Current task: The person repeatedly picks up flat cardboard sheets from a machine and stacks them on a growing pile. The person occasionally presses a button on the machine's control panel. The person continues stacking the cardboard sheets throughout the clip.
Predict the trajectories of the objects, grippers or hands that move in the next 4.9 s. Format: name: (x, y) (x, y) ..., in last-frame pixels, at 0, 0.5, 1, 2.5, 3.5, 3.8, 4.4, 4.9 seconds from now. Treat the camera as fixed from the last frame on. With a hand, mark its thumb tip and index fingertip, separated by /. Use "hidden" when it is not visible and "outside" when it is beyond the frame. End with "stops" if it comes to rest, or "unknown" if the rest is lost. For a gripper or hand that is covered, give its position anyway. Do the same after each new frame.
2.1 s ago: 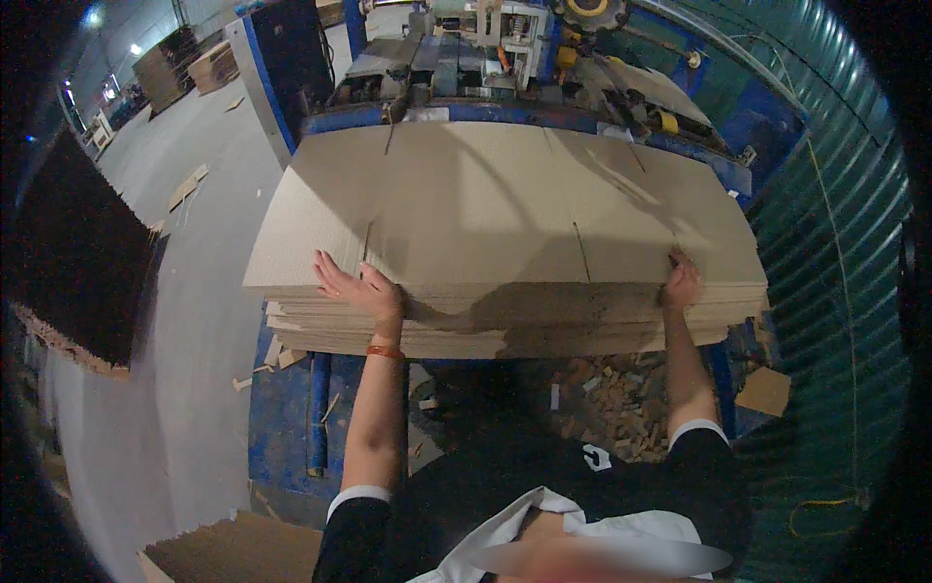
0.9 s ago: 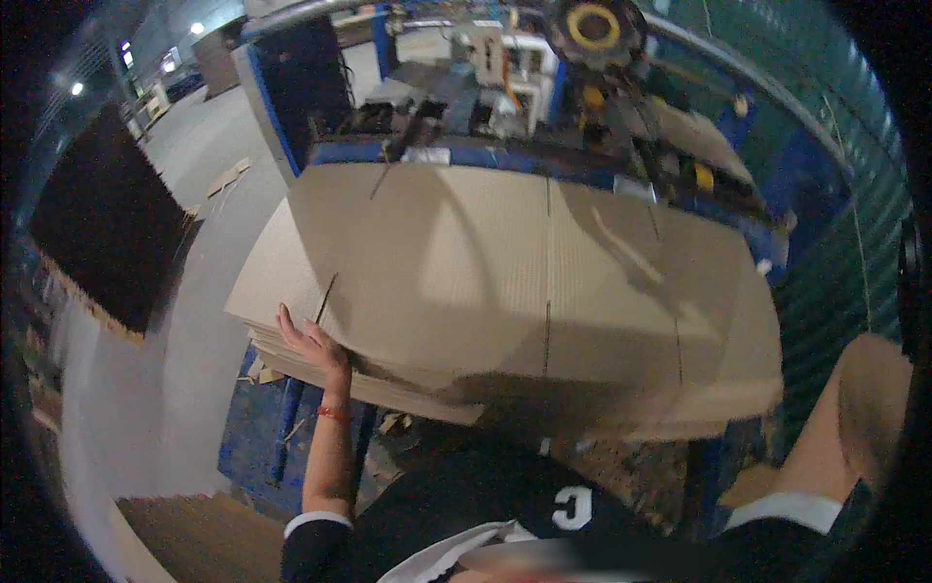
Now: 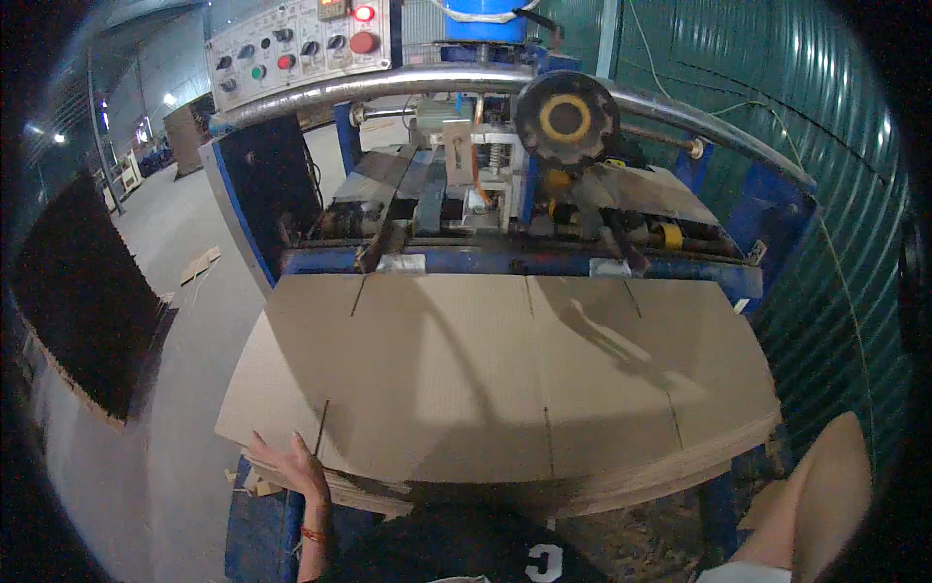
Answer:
slotted brown cardboard sheet: (495, 376) (489, 387) (491, 375) (494, 280) hidden hidden hidden hidden
slotted brown cardboard sheet: hidden hidden hidden (553, 411) (559, 380) (519, 372) (506, 395) (501, 389)
left hand: (291, 435)/(251, 431) (257, 437)/(231, 418) (240, 413)/(242, 402) (391, 317)/(390, 281) (214, 407)/(212, 401) (184, 416)/(182, 396) (239, 403)/(240, 389) (380, 463)/(403, 439)
right hand: (770, 353)/(778, 337) (720, 434)/(734, 435) (753, 399)/(760, 391) (591, 338)/(592, 315) (717, 427)/(747, 429) (750, 393)/(767, 393) (759, 425)/(778, 407) (606, 488)/(589, 471)

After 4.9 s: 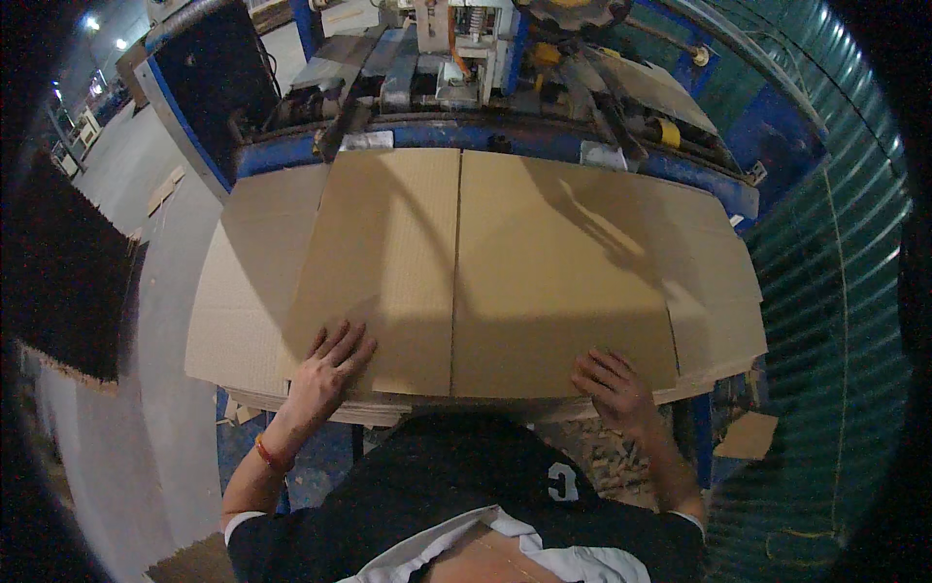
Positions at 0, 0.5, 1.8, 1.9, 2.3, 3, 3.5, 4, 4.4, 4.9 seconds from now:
slotted brown cardboard sheet: (481, 277) (488, 223) hidden hidden hidden hidden hidden hidden hidden hidden
slotted brown cardboard sheet: (706, 284) (706, 284) (629, 252) (633, 254) (534, 267) (482, 267) (495, 182) (547, 95) hidden hidden
left hand: (350, 372)/(373, 342) (360, 322)/(382, 287) (167, 330)/(171, 330) (142, 345)/(143, 323) (169, 327)/(174, 316) (351, 359)/(371, 330) (373, 259)/(384, 219) (306, 225)/(283, 194) (187, 343)/(191, 356) (108, 338)/(115, 325)
right hand: (595, 397)/(578, 378) (604, 320)/(607, 276) (694, 357)/(721, 364) (697, 351)/(725, 361) (753, 320)/(773, 310) (606, 386)/(601, 359) (595, 282)/(594, 244) (627, 289)/(632, 260) (698, 363)/(722, 360) (711, 340)/(737, 340)

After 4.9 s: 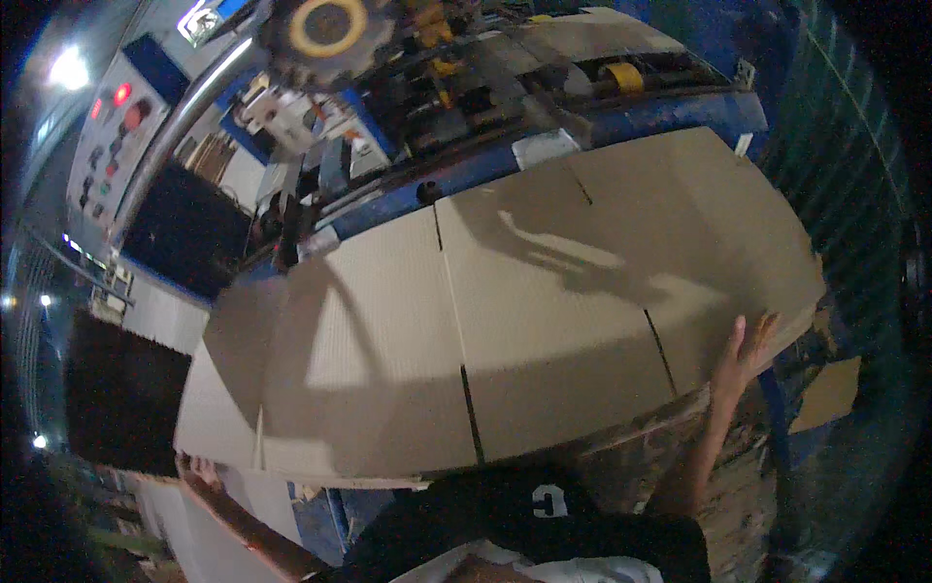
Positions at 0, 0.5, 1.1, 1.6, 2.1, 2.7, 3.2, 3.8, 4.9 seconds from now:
slotted brown cardboard sheet: (495, 321) (451, 339) (460, 341) (447, 314) (425, 262) (458, 115) hidden hidden hidden
slotted brown cardboard sheet: hidden hidden (498, 322) (498, 322) (498, 322) (498, 322) (498, 322) (498, 322) (464, 318)
left hand: (177, 457)/(182, 445) (227, 442)/(213, 423) (343, 457)/(342, 433) (364, 434)/(371, 407) (341, 377)/(338, 348) (321, 325)/(307, 296) (310, 352)/(288, 323) (134, 203)/(111, 202) (245, 414)/(223, 417)
right hand: (742, 322)/(777, 311) (775, 343)/(799, 316) (597, 467)/(571, 456) (588, 409)/(569, 377) (560, 341)/(549, 296) (558, 275)/(545, 252) (553, 279)/(540, 252) (680, 315)/(685, 297) (754, 324)/(761, 309)

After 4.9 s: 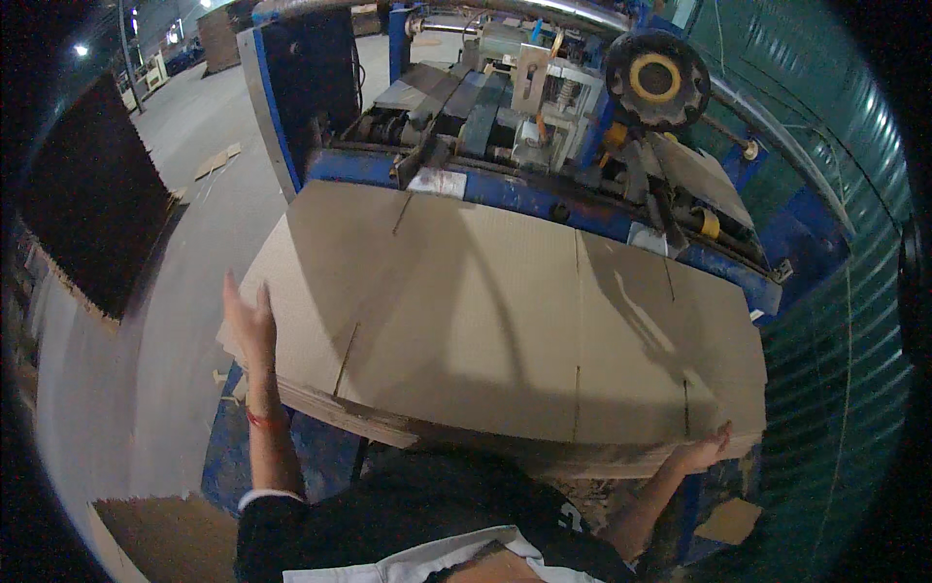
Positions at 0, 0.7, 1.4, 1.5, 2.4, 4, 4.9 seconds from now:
slotted brown cardboard sheet: (510, 321) (520, 316) (526, 324) (525, 321) (507, 339) (613, 181) hidden
left hand: (261, 285)/(228, 273) outside outside outside (230, 325)/(217, 310) (391, 232)/(383, 193) (173, 290)/(161, 276)
right hand: (720, 426)/(725, 420) (737, 430)/(739, 421) (754, 433)/(752, 425) (759, 426)/(755, 416) (688, 477)/(706, 459) (642, 341)/(648, 319) (726, 412)/(743, 423)

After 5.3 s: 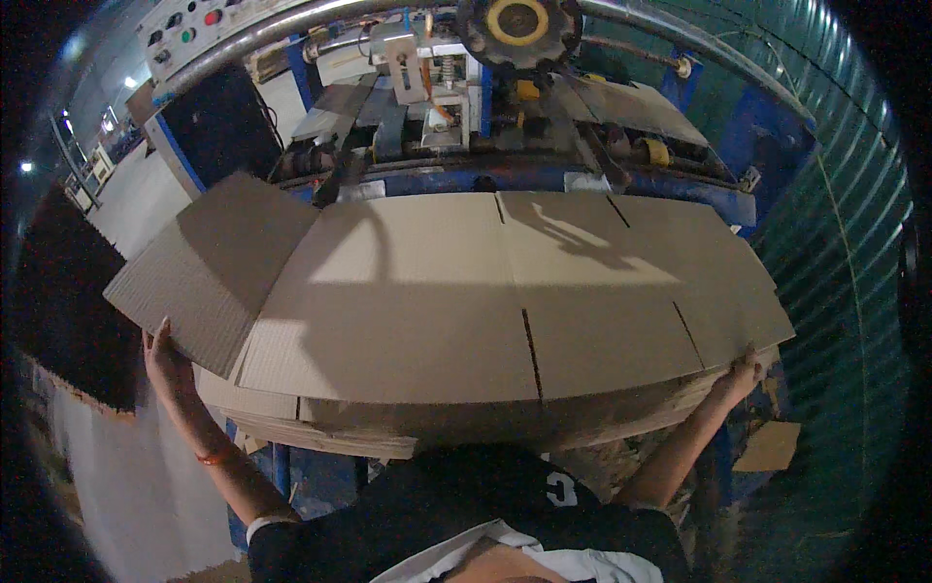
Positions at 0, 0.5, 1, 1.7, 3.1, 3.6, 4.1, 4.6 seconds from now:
slotted brown cardboard sheet: (466, 299) (480, 315) (479, 287) (496, 174) hidden hidden hidden hidden
slotted brown cardboard sheet: hidden (254, 317) (254, 317) (254, 317) (501, 302) (480, 315) (476, 262) (473, 167)
left hand: (161, 327)/(157, 313) (293, 399)/(284, 372) (365, 373)/(382, 341) (368, 229)/(364, 190) (184, 359)/(189, 349) (333, 398)/(345, 367) (342, 348)/(360, 311) (353, 229)/(339, 193)
right hand: (752, 340)/(757, 337) (626, 430)/(626, 416) (603, 391)/(594, 359) (566, 257)/(568, 240) (774, 333)/(790, 323) (612, 427)/(598, 412) (602, 358)/(595, 322) (582, 256)/(581, 231)

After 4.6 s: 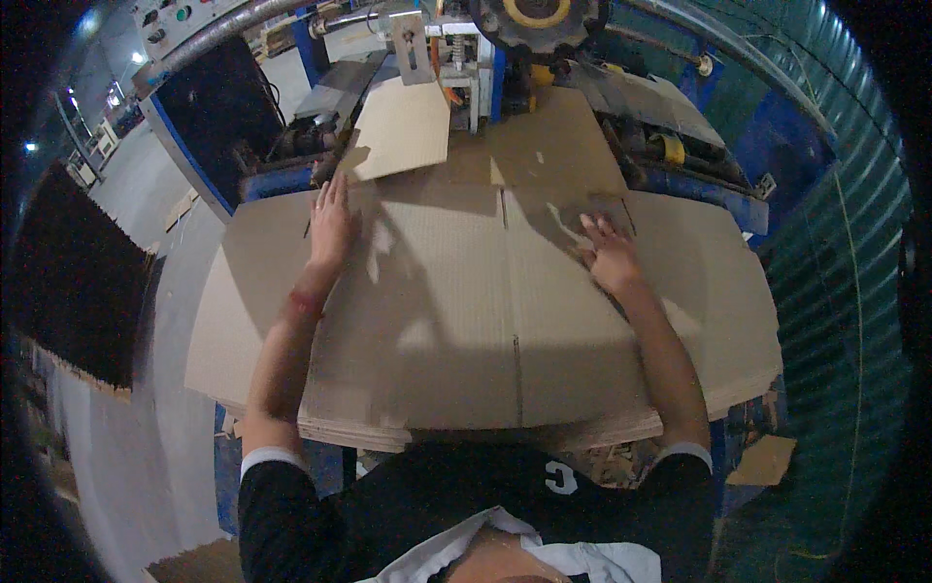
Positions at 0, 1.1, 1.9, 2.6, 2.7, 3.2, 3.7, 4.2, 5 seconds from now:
slotted brown cardboard sheet: (488, 313) (453, 303) (482, 303) (465, 155) (458, 131) (458, 131) hidden hidden hidden
slotted brown cardboard sheet: hidden hidden (473, 310) (473, 310) (473, 310) (450, 307) (468, 319) (478, 307) (483, 164)
left hand: (351, 214)/(338, 176) (180, 337)/(181, 327) (367, 396)/(386, 366) (360, 225)/(335, 184) (314, 253)/(275, 227) (193, 349)/(173, 358) (199, 365)/(197, 354) (367, 396)/(384, 365) (369, 218)/(354, 182)
right hand: (589, 254)/(590, 228) (758, 355)/(768, 349) (605, 418)/(598, 403) (598, 263)/(600, 236) (639, 299)/(653, 266) (721, 354)/(742, 353) (761, 379)/(775, 367) (613, 429)/(611, 406) (588, 268)/(597, 235)

